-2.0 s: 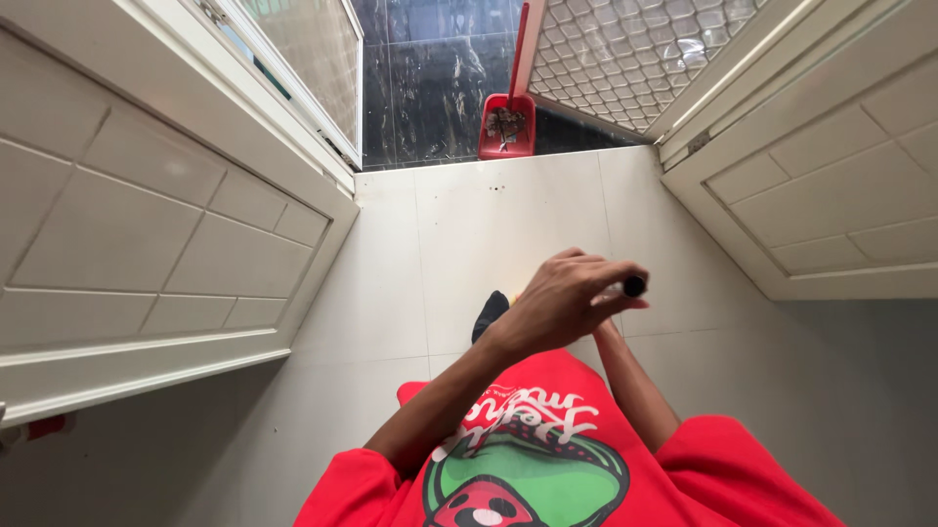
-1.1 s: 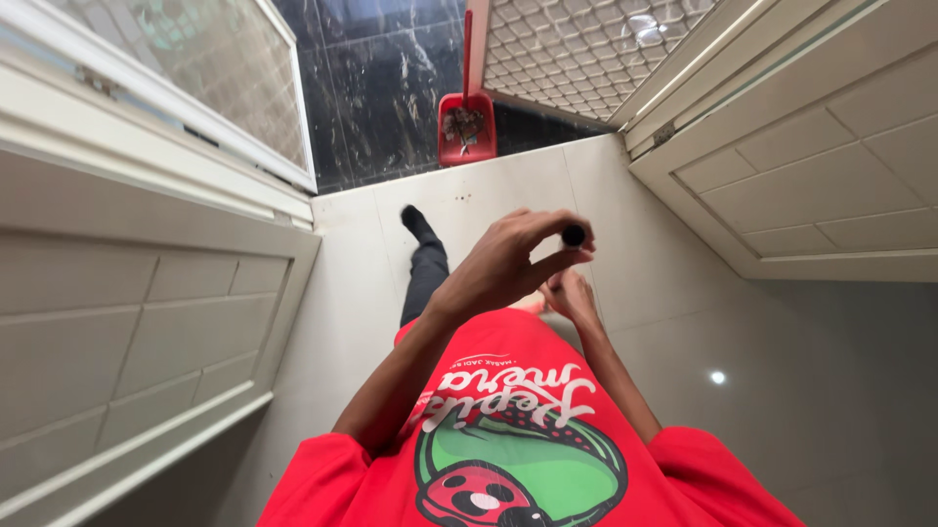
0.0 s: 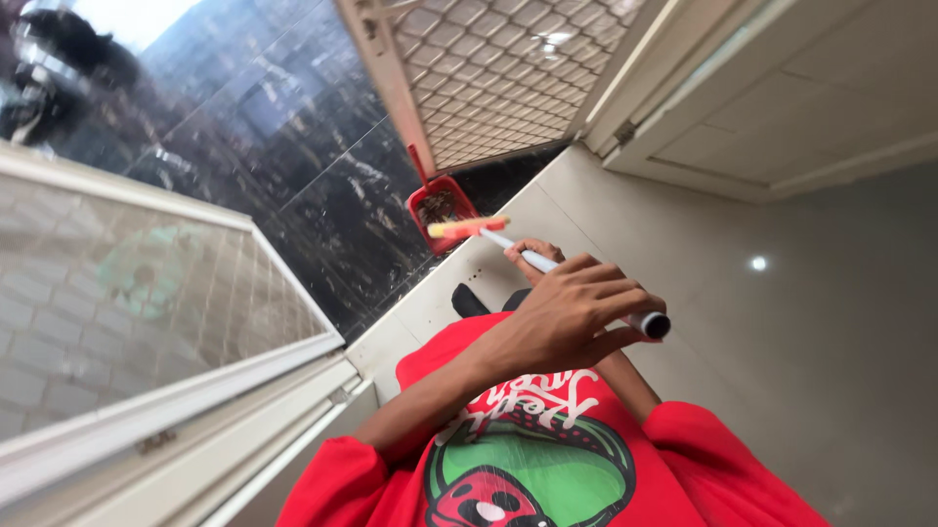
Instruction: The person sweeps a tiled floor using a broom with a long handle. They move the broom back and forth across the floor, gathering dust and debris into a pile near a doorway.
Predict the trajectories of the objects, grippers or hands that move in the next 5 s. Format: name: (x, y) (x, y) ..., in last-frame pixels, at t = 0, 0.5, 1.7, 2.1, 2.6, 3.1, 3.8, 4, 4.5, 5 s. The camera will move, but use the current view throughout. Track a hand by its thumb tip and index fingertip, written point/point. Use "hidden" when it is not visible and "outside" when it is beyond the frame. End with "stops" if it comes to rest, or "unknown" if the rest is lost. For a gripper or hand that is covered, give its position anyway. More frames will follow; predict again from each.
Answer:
long-handled broom with red and yellow head: (528, 255) (607, 366) outside outside outside outside outside outside outside outside
left hand: (643, 343)/(655, 314) (615, 398)/(626, 380) outside (632, 513)/(667, 526) (637, 494)/(667, 503) outside outside outside outside outside
right hand: (516, 257)/(520, 253) (587, 351)/(589, 340) outside outside outside outside outside outside outside outside

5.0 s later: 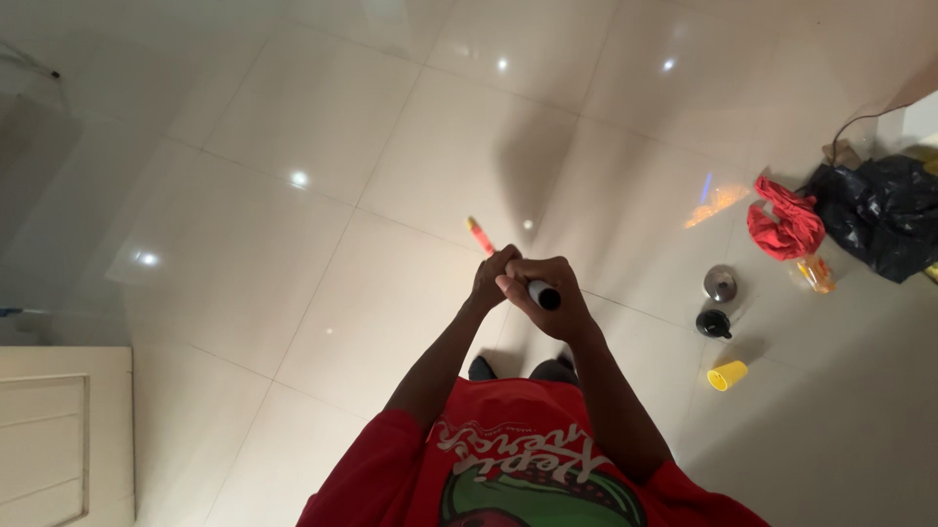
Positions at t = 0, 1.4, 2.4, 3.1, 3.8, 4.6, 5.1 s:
long-handled broom with red and yellow head: (507, 269) (594, 129) (624, 5) (549, 60) outside outside outside
left hand: (524, 269)/(516, 262) (594, 153)/(586, 156) (622, 44)/(612, 51) (542, 113)/(535, 120) outside outside/(520, 7) outside
right hand: (503, 281)/(527, 299) (629, 87)/(638, 106) outside outside outside outside outside

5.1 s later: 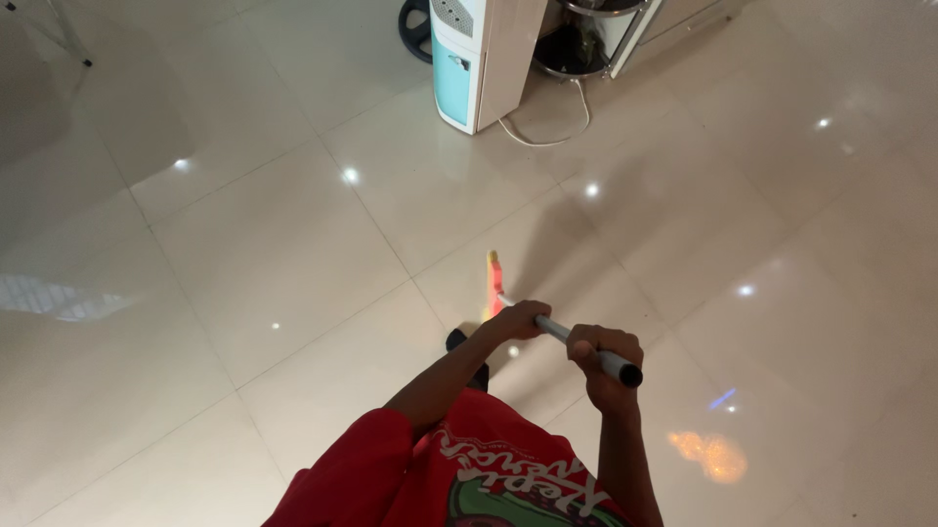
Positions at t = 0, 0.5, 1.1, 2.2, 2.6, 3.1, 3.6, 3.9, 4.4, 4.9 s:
long-handled broom with red and yellow head: (539, 321) (475, 285) (479, 251) (436, 163) (462, 60) (439, 56) (337, 83) (299, 60) outside outside
left hand: (554, 330)/(545, 321) (480, 316)/(466, 310) (496, 279)/(487, 274) (433, 199)/(427, 204) (461, 102)/(458, 86) (455, 98)/(451, 92) (366, 103)/(356, 102) (309, 47)/(295, 40) outside outside
right hand: (577, 342)/(585, 363) (544, 227)/(546, 263) (550, 165)/(553, 198) (494, 53)/(510, 77) outside outside (346, 9)/(367, 9) outside (369, 51)/(354, 56) (343, 50)/(343, 49)

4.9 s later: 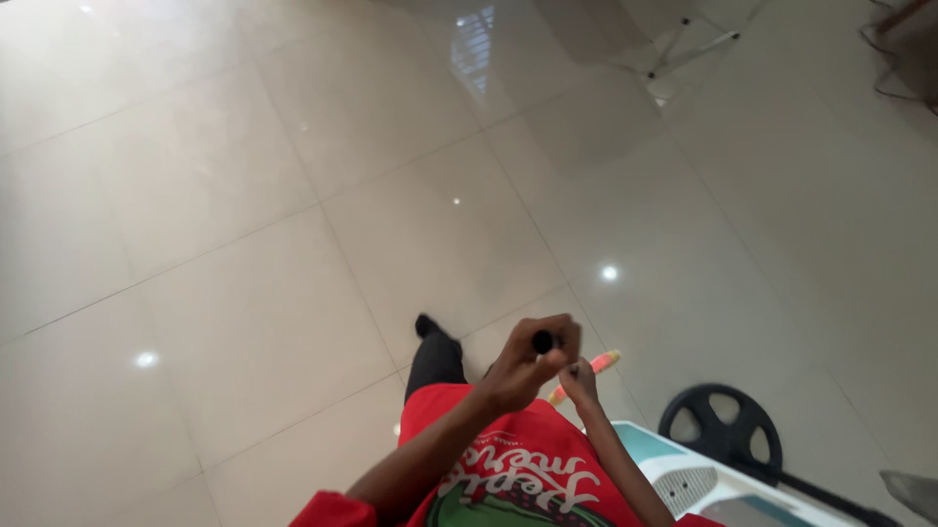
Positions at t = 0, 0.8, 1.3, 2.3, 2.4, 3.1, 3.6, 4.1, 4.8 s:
long-handled broom with red and yellow head: (566, 363) (406, 189) (429, 180) (308, 101) (304, 110) (192, 16) (211, 1) outside outside
left hand: (562, 363)/(559, 364) (424, 149)/(433, 169) (370, 93)/(373, 113) outside outside outside outside outside outside
right hand: (559, 360)/(563, 359) (410, 221)/(417, 216) (435, 224)/(437, 203) (339, 162)/(354, 167) (348, 170)/(365, 176) (234, 63)/(241, 76) (266, 82)/(281, 84) (245, 75)/(252, 78) (188, 26)/(200, 29)

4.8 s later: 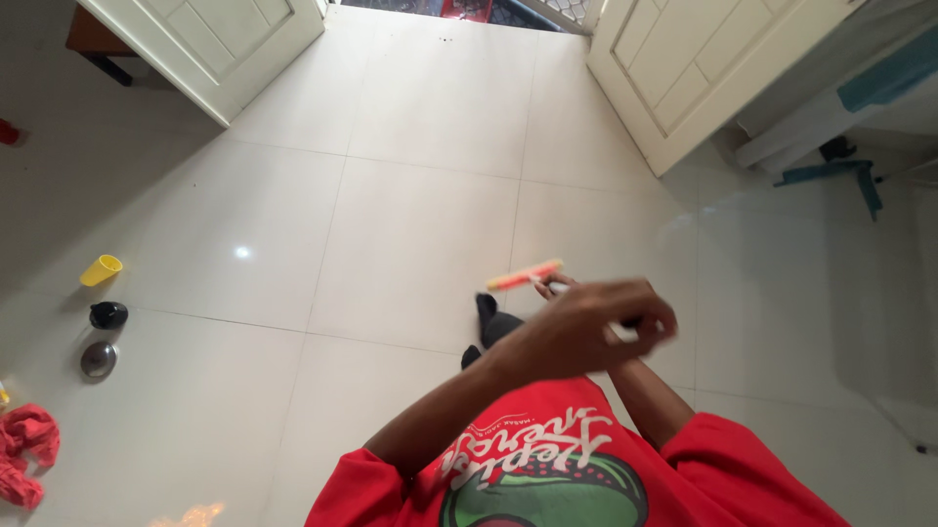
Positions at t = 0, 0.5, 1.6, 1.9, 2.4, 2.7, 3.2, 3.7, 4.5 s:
long-handled broom with red and yellow head: (563, 290) (554, 268) (531, 132) (530, 119) outside outside outside outside outside
left hand: (662, 339)/(663, 326) (578, 223)/(568, 209) outside outside outside outside outside outside outside
right hand: (542, 291)/(547, 292) (540, 276)/(536, 270) (513, 186)/(527, 200) (514, 176)/(528, 187) (503, 43)/(506, 48) (525, 29)/(529, 42) (514, 42)/(524, 42) outside outside

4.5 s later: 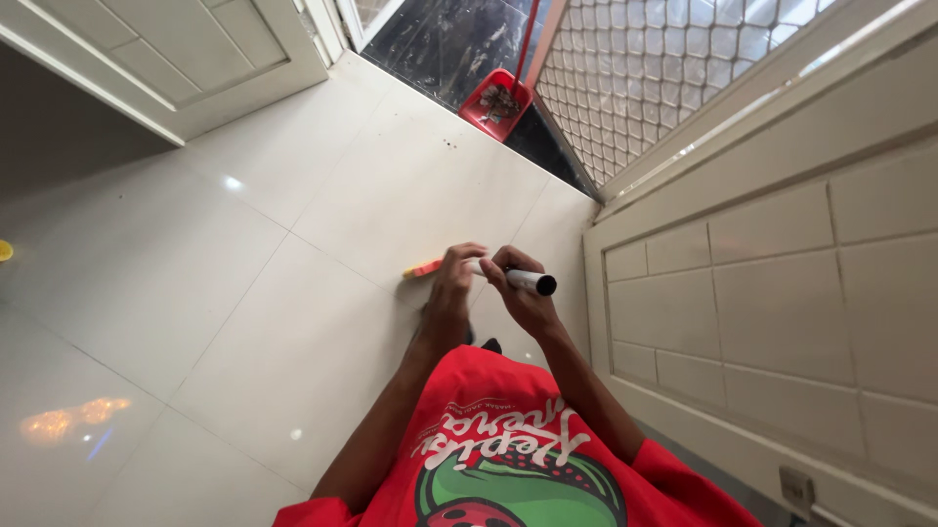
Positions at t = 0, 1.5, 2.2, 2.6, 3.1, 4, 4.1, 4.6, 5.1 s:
long-handled broom with red and yellow head: (475, 268) (445, 207) (530, 20) (450, 73) (419, 79) (259, 126) (240, 130) (254, 28) outside
left hand: (467, 268)/(484, 254) (456, 231)/(445, 228) (530, 55)/(526, 45) (458, 114)/(449, 97) (434, 111)/(435, 106) (293, 163)/(277, 148) (279, 169)/(263, 152) (309, 75)/(309, 68) (284, 20)/(279, 8)
right hand: (485, 263)/(494, 279) (476, 130)/(505, 136) outside outside (441, 19)/(455, 24) (297, 29)/(320, 37) (269, 31)/(291, 39) outside outside

